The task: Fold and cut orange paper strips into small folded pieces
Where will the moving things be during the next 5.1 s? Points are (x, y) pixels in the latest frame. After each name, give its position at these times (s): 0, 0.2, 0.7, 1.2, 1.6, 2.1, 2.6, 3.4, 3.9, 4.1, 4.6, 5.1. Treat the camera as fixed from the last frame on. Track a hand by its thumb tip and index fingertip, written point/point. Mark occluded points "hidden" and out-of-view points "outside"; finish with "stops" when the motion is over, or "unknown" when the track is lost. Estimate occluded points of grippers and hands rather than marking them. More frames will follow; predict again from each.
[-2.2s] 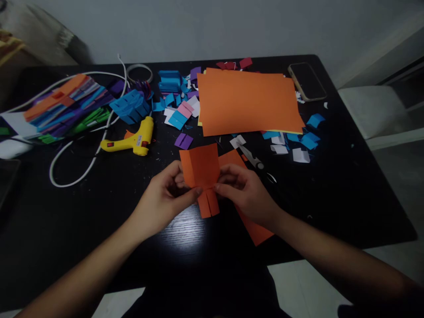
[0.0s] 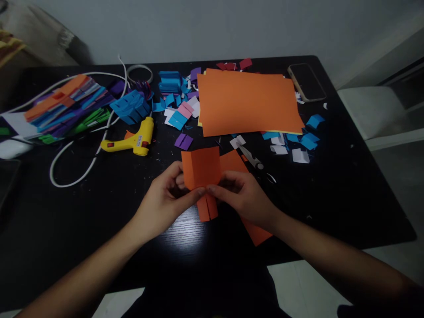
folded orange paper piece: (203, 178) (202, 177) (202, 177) (206, 176) (208, 175) (209, 175) (205, 175) (203, 188) (202, 191) (203, 193) (202, 197) (202, 196)
left hand: (207, 189)/(203, 170) (207, 188)/(202, 170) (207, 187)/(203, 168) (209, 189)/(208, 189) (204, 184)/(201, 192) (208, 186)/(206, 196) (207, 187)/(207, 191) (203, 186)/(195, 182) (196, 181)/(201, 180) (193, 180)/(202, 183) (202, 184)/(200, 181) (198, 178)/(193, 174)
right hand: (203, 192)/(209, 190) (207, 186)/(211, 191) (206, 187)/(212, 191) (205, 188)/(209, 190) (204, 189)/(211, 191) (205, 189)/(212, 191) (205, 188)/(212, 193) (209, 184)/(210, 178) (215, 182)/(212, 179) (212, 184)/(212, 181) (205, 196)/(209, 183) (203, 198)/(208, 184)

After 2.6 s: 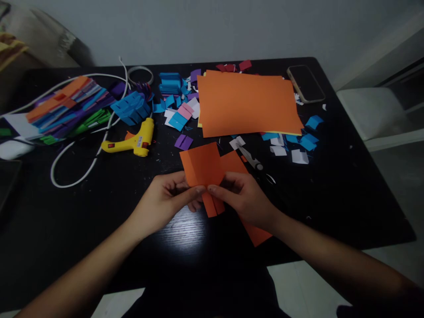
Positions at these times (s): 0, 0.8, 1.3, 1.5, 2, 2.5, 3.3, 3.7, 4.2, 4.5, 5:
folded orange paper piece: (205, 176) (202, 188) (202, 192) (203, 193) (202, 197) (202, 197) (202, 204) (202, 204) (201, 192) (208, 178) (219, 180)
left hand: (206, 188)/(207, 191) (203, 186)/(195, 183) (196, 181)/(200, 181) (193, 181)/(202, 184) (201, 185)/(199, 181) (198, 178)/(193, 174) (205, 190)/(199, 178) (205, 189)/(199, 176) (182, 164)/(175, 159) (178, 162)/(185, 164) (207, 188)/(204, 186)
right hand: (205, 188)/(212, 194) (209, 184)/(209, 178) (214, 183)/(212, 179) (212, 184)/(212, 181) (204, 196)/(209, 184) (203, 199)/(208, 184) (201, 203)/(207, 189) (201, 197)/(204, 195) (206, 187)/(208, 186) (212, 182)/(215, 161) (207, 191)/(206, 181)

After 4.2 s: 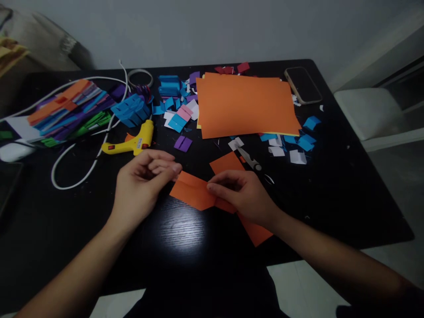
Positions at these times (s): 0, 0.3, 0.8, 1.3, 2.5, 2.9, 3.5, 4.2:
folded orange paper piece: (200, 193) (207, 179) (218, 181) (207, 188) (205, 190) (210, 189) (206, 182) (206, 184)
left hand: (181, 165)/(175, 160) (178, 163)/(185, 165) (207, 188)/(203, 187) (203, 187)/(201, 182) (201, 188)/(202, 191) (200, 188)/(198, 192) (205, 187)/(202, 186) (203, 186)/(202, 184)
right hand: (206, 188)/(208, 186) (211, 182)/(214, 162) (206, 192)/(205, 181) (208, 188)/(214, 181) (207, 187)/(209, 185) (224, 164)/(220, 171) (206, 191)/(208, 183) (207, 187)/(210, 180)

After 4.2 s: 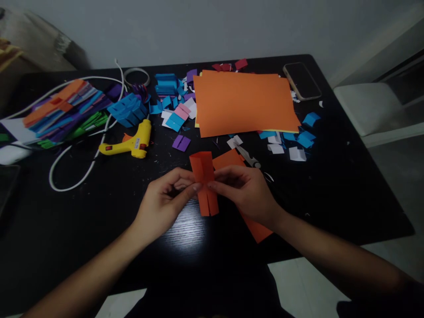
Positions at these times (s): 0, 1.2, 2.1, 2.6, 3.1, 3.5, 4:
folded orange paper piece: (205, 183) (206, 201) (204, 199) (205, 199) (205, 200) (206, 200) (203, 197)
left hand: (202, 185)/(201, 183) (193, 189)/(205, 191) (202, 188)/(201, 185) (200, 185)/(203, 183) (199, 186)/(202, 186) (204, 190)/(205, 186) (203, 187)/(205, 181)

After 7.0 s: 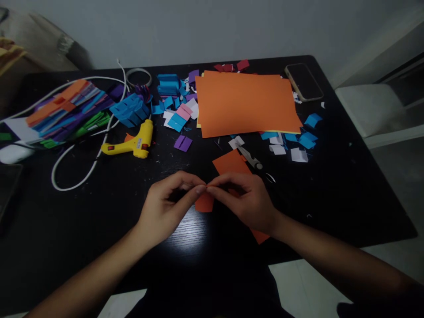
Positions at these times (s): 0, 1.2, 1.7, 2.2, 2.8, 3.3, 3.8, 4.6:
folded orange paper piece: (205, 201) (206, 193) (198, 192) (186, 182) (195, 190) (195, 190) (196, 190) (229, 150)
black-handled scissors: (260, 168) (260, 168) (260, 168) (249, 160) (260, 187) (184, 171) (137, 141) (184, 157)
left hand: (204, 187)/(205, 189) (203, 184)/(202, 188) (202, 181)/(201, 186) (171, 160)/(178, 154) (189, 180)/(192, 177) (186, 209)/(203, 195) (176, 177)/(181, 175) (188, 184)/(171, 187)
right hand: (206, 190)/(206, 191) (209, 182)/(211, 182) (207, 190)/(203, 171) (249, 162)/(250, 147) (249, 172)/(244, 149) (187, 159)/(179, 143) (214, 176)/(198, 159) (218, 172)/(227, 150)

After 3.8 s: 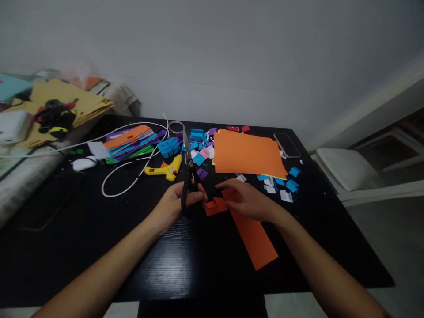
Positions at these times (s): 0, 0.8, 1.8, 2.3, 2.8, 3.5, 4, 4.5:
folded orange paper piece: (215, 206) (239, 182) (236, 178) (234, 183) (238, 183) (239, 180) stops
black-handled scissors: (189, 170) (208, 183) (210, 199) (210, 202) (210, 201) (210, 201) (211, 200) (206, 193)
left hand: (205, 194)/(204, 195) (207, 203)/(193, 204) (192, 210)/(190, 208) (194, 212)/(193, 208) unknown
right hand: (224, 202)/(213, 187) (230, 197)/(235, 183) (236, 189)/(242, 178) (237, 194)/(245, 188) (240, 199)/(248, 189) (241, 193)/(247, 187) (242, 192)/(247, 187) (238, 192)/(242, 186)

